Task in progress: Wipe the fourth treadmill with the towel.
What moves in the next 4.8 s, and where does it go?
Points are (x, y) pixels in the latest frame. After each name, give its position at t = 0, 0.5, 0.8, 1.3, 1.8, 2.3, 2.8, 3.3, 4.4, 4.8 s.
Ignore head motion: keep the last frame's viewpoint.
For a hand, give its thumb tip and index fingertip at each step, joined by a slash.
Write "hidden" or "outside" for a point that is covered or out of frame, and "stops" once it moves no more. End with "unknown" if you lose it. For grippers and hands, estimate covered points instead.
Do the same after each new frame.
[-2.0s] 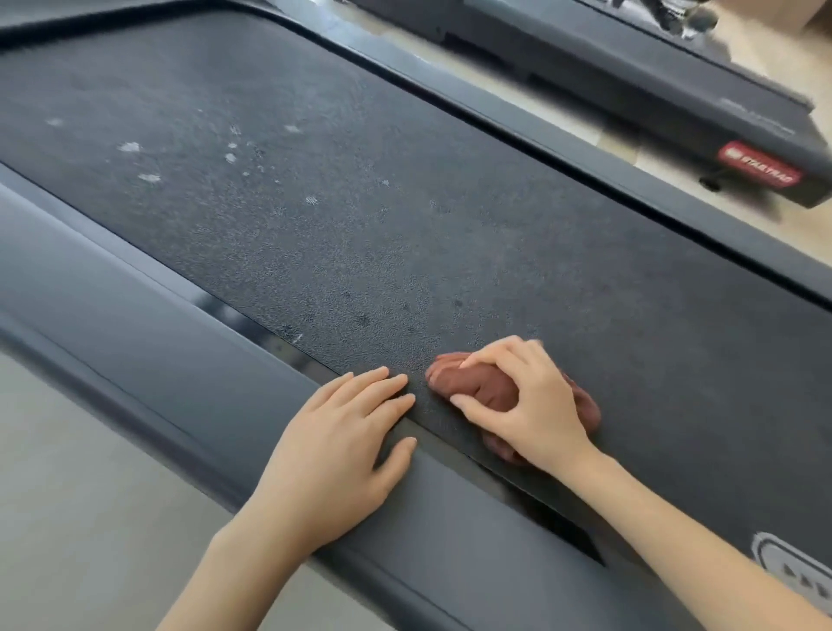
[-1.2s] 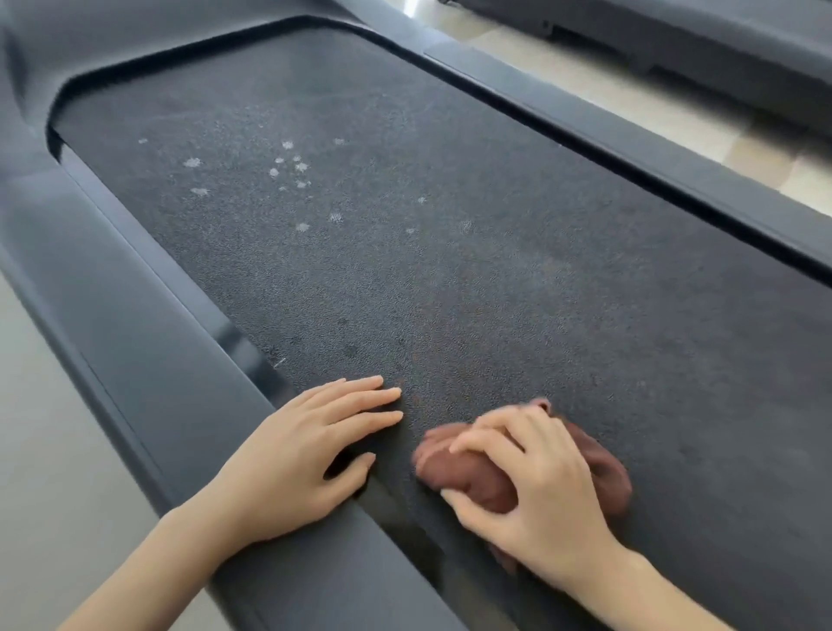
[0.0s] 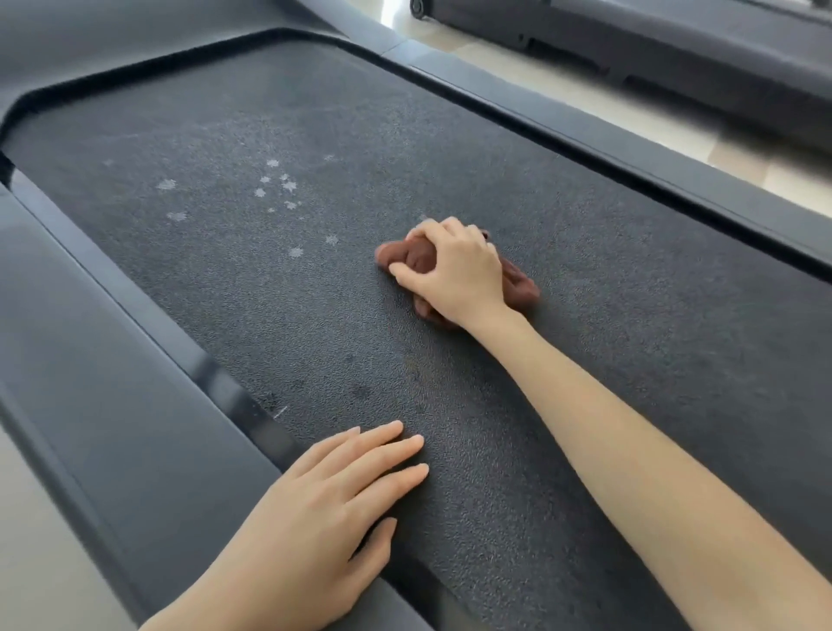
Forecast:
reddish-brown towel: (442, 273) (435, 486) (306, 362) (382, 480) (388, 480) (303, 409) (398, 300) (352, 362) (356, 203) (329, 243)
left hand: (389, 526)/(426, 482) (234, 396)/(245, 347) (229, 399)/(240, 346) (202, 376)/(237, 344) (191, 373)/(223, 336) (192, 372)/(223, 337) (259, 374)/(254, 306) (253, 362)/(256, 299) (166, 288)/(209, 254) (165, 299)/(210, 266)
right hand: (390, 263)/(409, 239) (375, 514)/(387, 469) (254, 389)/(271, 351) (323, 509)/(337, 473) (338, 520)/(345, 487) (253, 432)/(274, 404) (351, 284)/(375, 269) (306, 361)/(326, 333) (313, 181)/(335, 169) (294, 232)/(320, 216)

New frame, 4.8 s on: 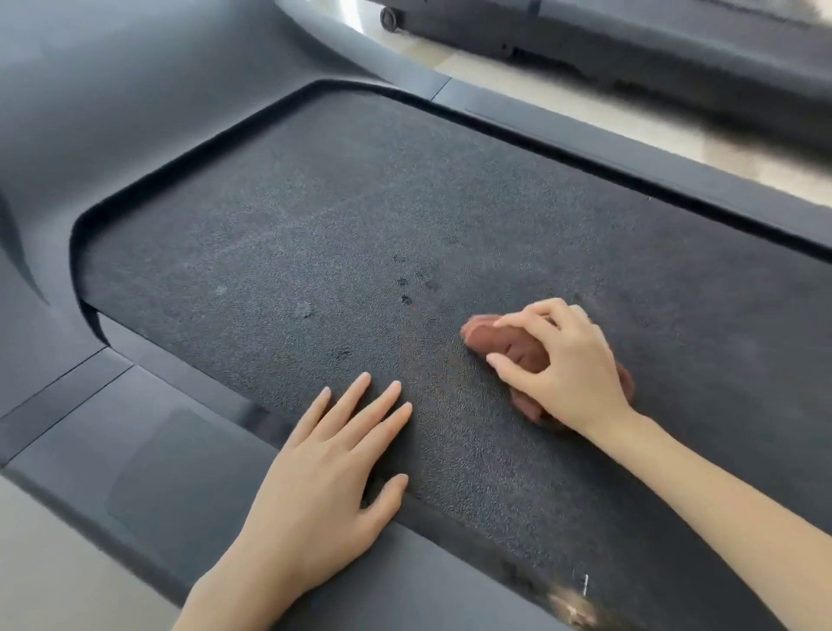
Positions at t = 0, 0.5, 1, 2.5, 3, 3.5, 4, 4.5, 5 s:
reddish-brown towel: (530, 359) (555, 421) (513, 245) (407, 292) (348, 241) (338, 286) (290, 346) (205, 216) (214, 218)
left hand: (405, 475)/(411, 410) (374, 470)/(395, 410) (388, 459)/(407, 408) (310, 434)/(332, 395) (193, 384)/(211, 343) (152, 371)/(175, 333) (118, 365)/(143, 338) (118, 367)/(143, 337) (124, 362)/(140, 331)
right hand: (490, 352)/(498, 324) (515, 413)/(524, 377) (479, 222)/(499, 208) (359, 296)/(365, 271) (297, 228)/(307, 207) (297, 288)/(296, 263) (249, 364)/(254, 343) (147, 213)/(155, 194) (165, 214)/(170, 191)

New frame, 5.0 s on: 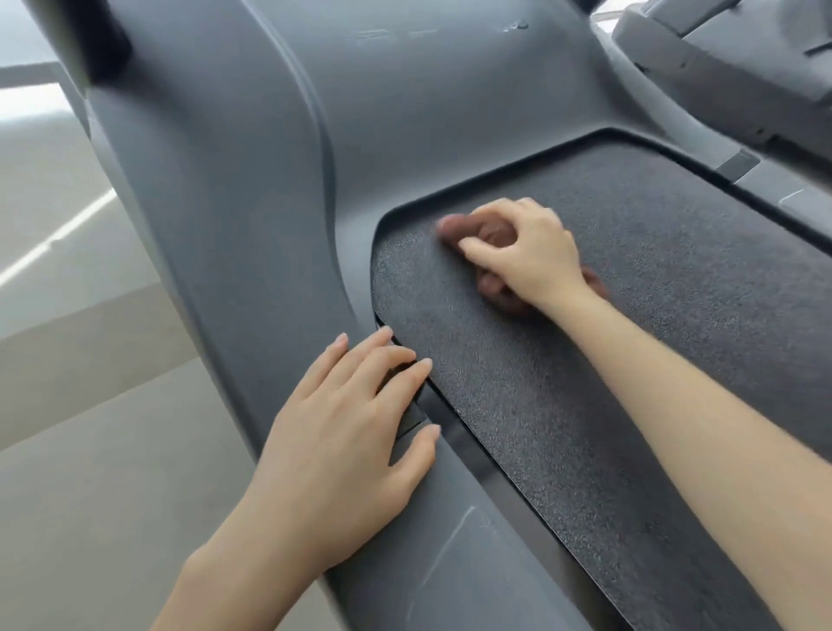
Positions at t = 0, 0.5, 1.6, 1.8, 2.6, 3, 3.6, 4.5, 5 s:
reddish-brown towel: (507, 258) (540, 228) outside outside outside hidden hidden hidden hidden
left hand: (434, 425)/(426, 373) (468, 412)/(440, 358) (623, 588)/(623, 514) (587, 565)/(595, 503) outside unknown
right hand: (463, 239)/(471, 214) (499, 204)/(511, 187) outside outside outside unknown

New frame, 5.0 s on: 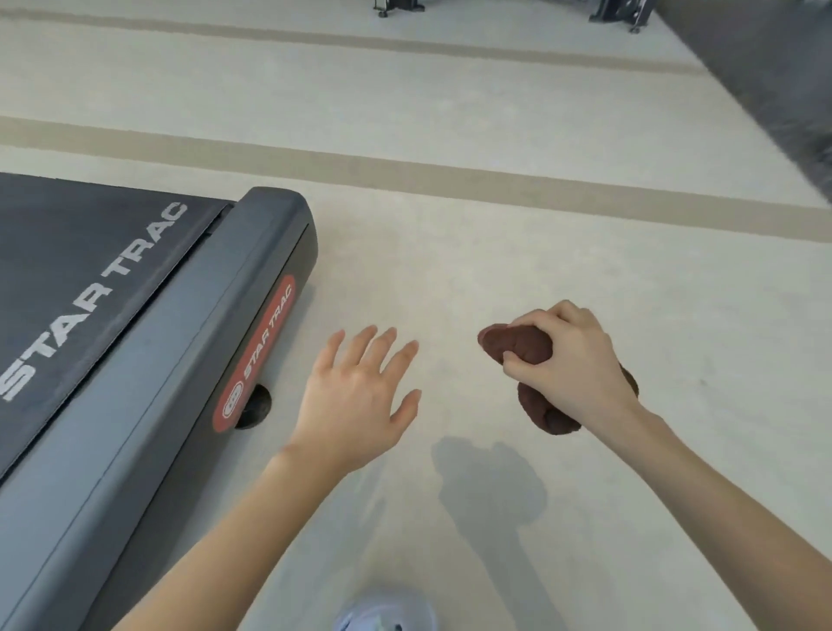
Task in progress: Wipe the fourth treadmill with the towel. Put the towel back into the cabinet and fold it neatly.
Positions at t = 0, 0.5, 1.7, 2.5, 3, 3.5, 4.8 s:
reddish-brown towel: (541, 364) (556, 264) hidden hidden hidden hidden outside
left hand: (411, 393)/(400, 354) (423, 282)/(413, 261) unknown
right hand: (503, 354)/(504, 331) (524, 255)/(529, 239) unknown

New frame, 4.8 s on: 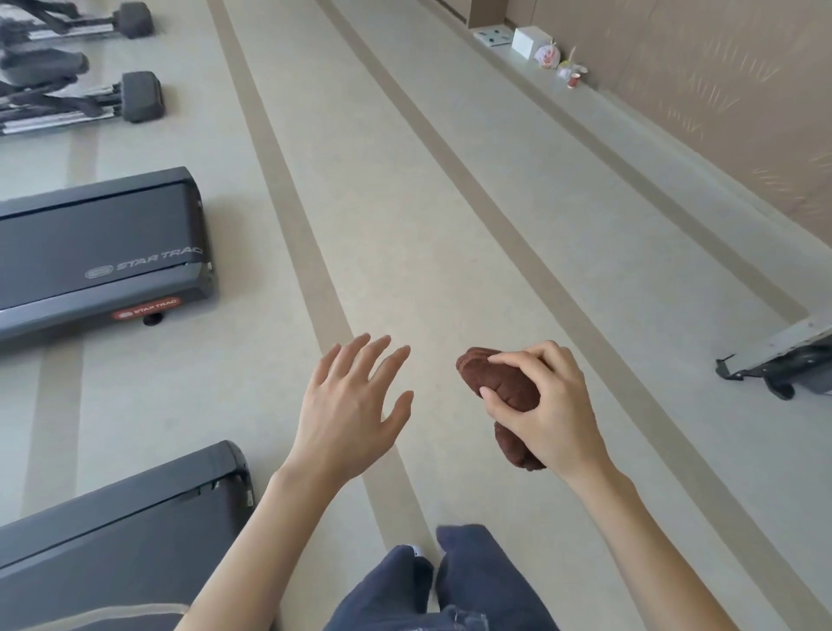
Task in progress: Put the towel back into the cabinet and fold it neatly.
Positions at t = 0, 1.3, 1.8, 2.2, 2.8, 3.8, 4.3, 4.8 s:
reddish-brown towel: (512, 393) (494, 87) (472, 46) (470, 7) outside outside outside outside
left hand: (405, 389)/(399, 351) (441, 98)/(437, 86) (429, 54)/(427, 50) (434, 15)/(430, 13) outside outside outside outside
right hand: (484, 389)/(490, 363) (481, 87)/(485, 75) (462, 46)/(465, 36) (462, 7)/outside outside outside outside outside

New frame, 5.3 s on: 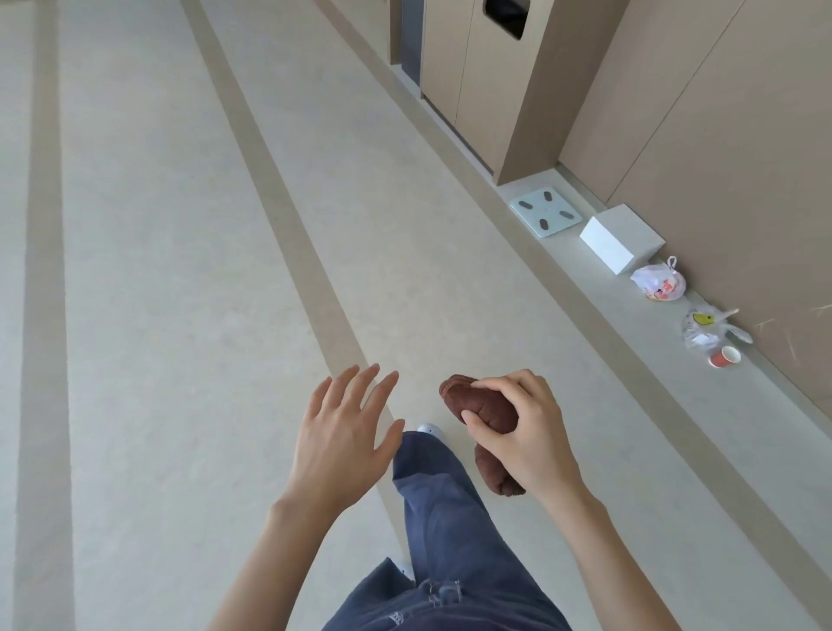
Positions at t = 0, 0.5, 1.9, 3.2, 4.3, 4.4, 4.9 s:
reddish-brown towel: (491, 419) (491, 194) (449, 6) outside outside outside outside
left hand: (395, 423)/(387, 378) (424, 205)/(416, 178) (408, 13)/outside outside outside outside outside
right hand: (467, 414)/(472, 389) (473, 193)/(476, 176) (440, 8)/outside outside outside outside outside

